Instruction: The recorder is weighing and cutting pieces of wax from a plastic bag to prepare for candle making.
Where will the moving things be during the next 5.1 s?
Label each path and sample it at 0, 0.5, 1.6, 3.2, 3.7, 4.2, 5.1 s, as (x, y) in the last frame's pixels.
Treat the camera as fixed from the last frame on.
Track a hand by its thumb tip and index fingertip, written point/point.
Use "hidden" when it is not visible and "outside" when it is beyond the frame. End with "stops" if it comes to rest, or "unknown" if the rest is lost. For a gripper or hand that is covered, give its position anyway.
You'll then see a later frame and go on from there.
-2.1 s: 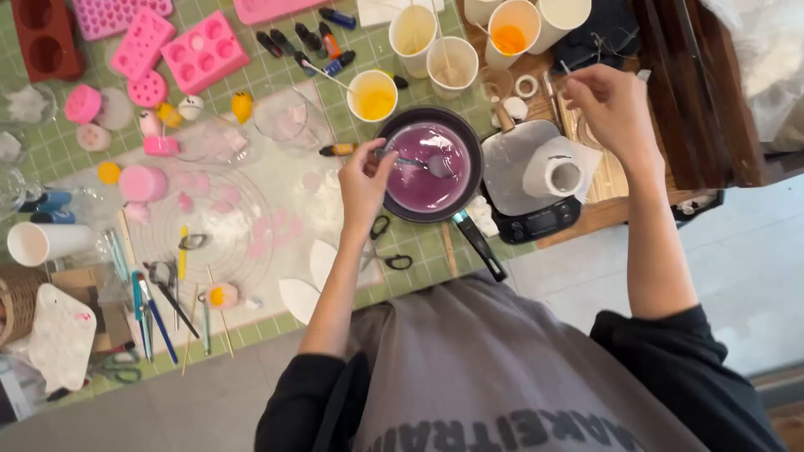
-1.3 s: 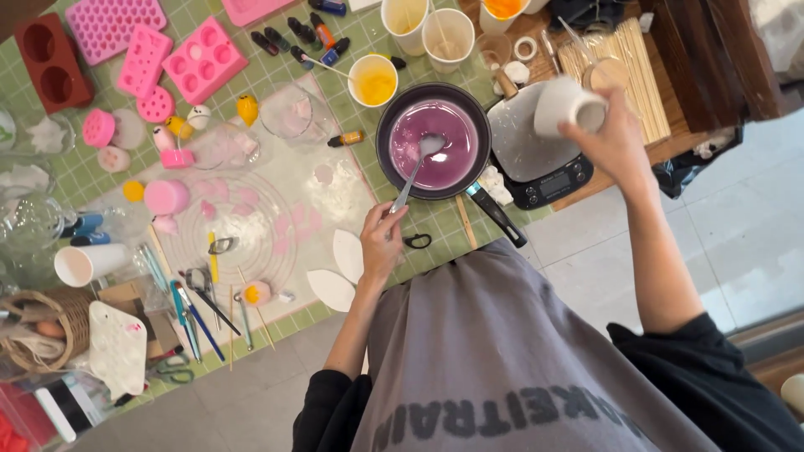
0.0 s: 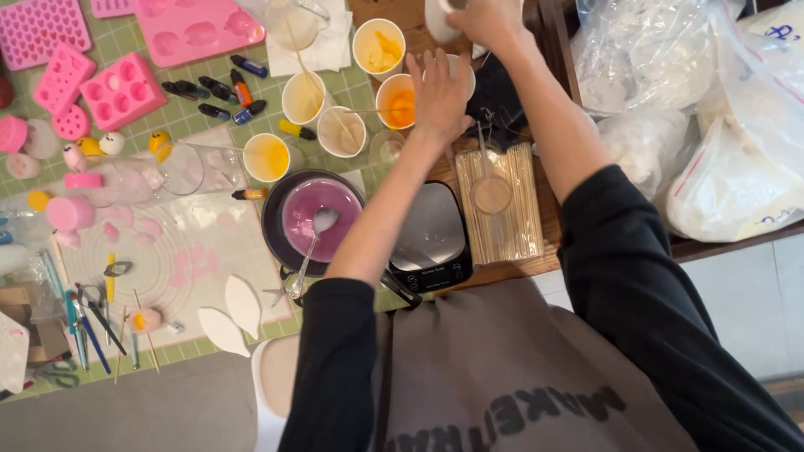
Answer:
white paper cup: (457, 78) (405, 156) (385, 241) (385, 231) stops
clear zip bag of wax flakes: hidden hidden hidden hidden hidden outside (566, 148)
left hand: (469, 118)/(465, 50) (420, 185)/(374, 131) (409, 260)/(367, 187) (436, 241)/(411, 177) (431, 231)/(411, 176) (482, 215)/(481, 176) (472, 184)/(478, 189)

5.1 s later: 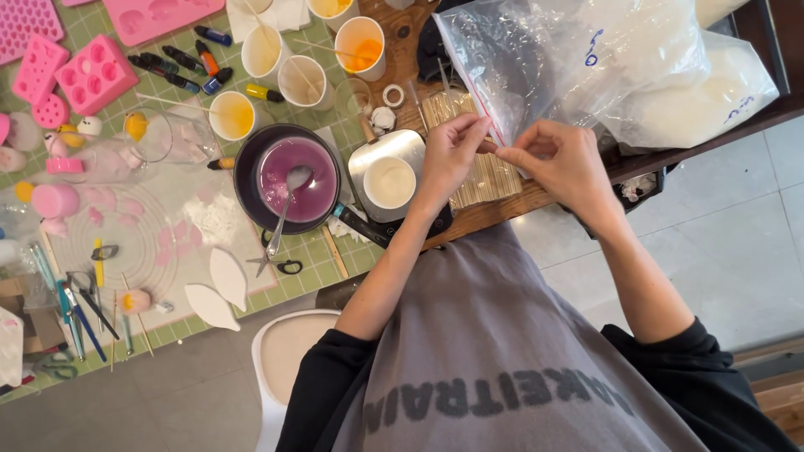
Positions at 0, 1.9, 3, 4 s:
clear zip bag of wax flakes: (578, 63) (301, 178) (297, 190) (342, 177)
left hand: (486, 120)/(493, 127) (241, 235)/(240, 202) (258, 222)/(242, 202) (255, 215)/(276, 180)

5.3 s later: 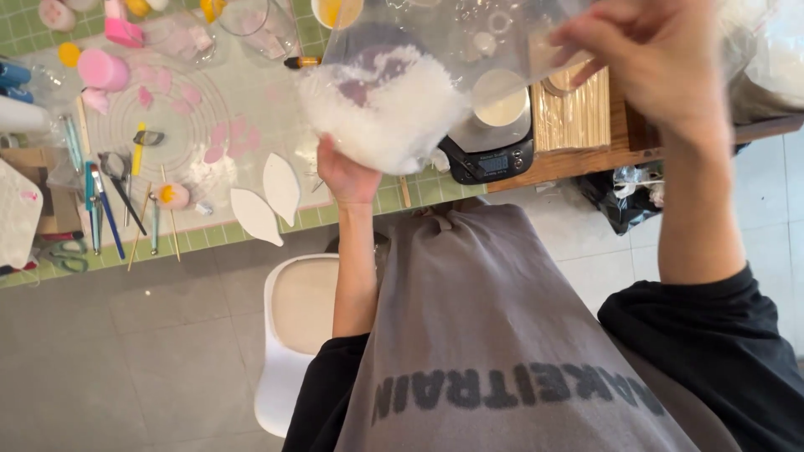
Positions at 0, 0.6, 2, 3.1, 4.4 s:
clear zip bag of wax flakes: (421, 82) (447, 94) (378, 84) (406, 77) (413, 66)
left hand: (313, 138)/(336, 95) (372, 151)/(409, 114) (317, 108)/(304, 81) (336, 82)/(332, 67) (342, 44)/(330, 30)
right hand: (576, 20)/(570, 23) (573, 42)/(569, 43) (520, 82)/(523, 78) (536, 85)/(536, 85) (539, 84)/(540, 87)

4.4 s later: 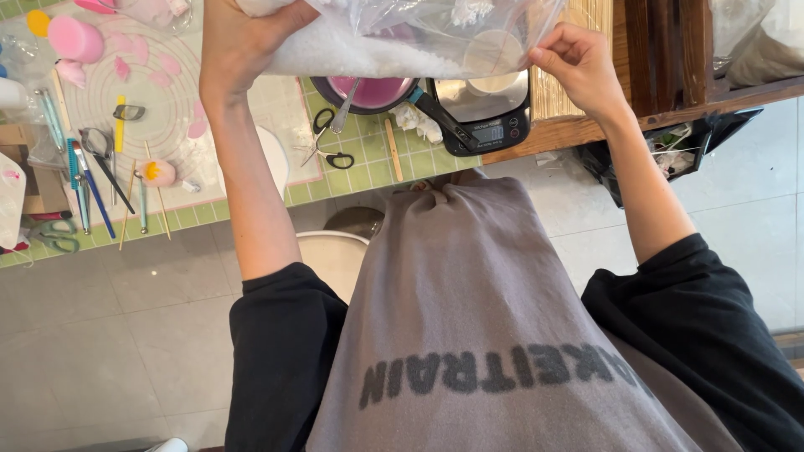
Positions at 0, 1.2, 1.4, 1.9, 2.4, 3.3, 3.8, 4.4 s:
clear zip bag of wax flakes: (396, 34) (396, 35) (399, 34) (397, 36) (390, 39) (373, 43) (373, 34) (384, 21)
left hand: (315, 9)/outside (313, 16)/outside (314, 14)/outside (314, 11)/outside (311, 19)/(296, 3) (292, 44)/(287, 34) (291, 39)/(285, 31) (303, 11)/outside
right hand: (532, 53)/(534, 56) (535, 37)/(535, 39) (535, 44)/(534, 46) (523, 52)/(521, 46) (514, 53)/(528, 30) (499, 98)/(553, 9) (478, 88)/(516, 11) (509, 41)/(516, 24)

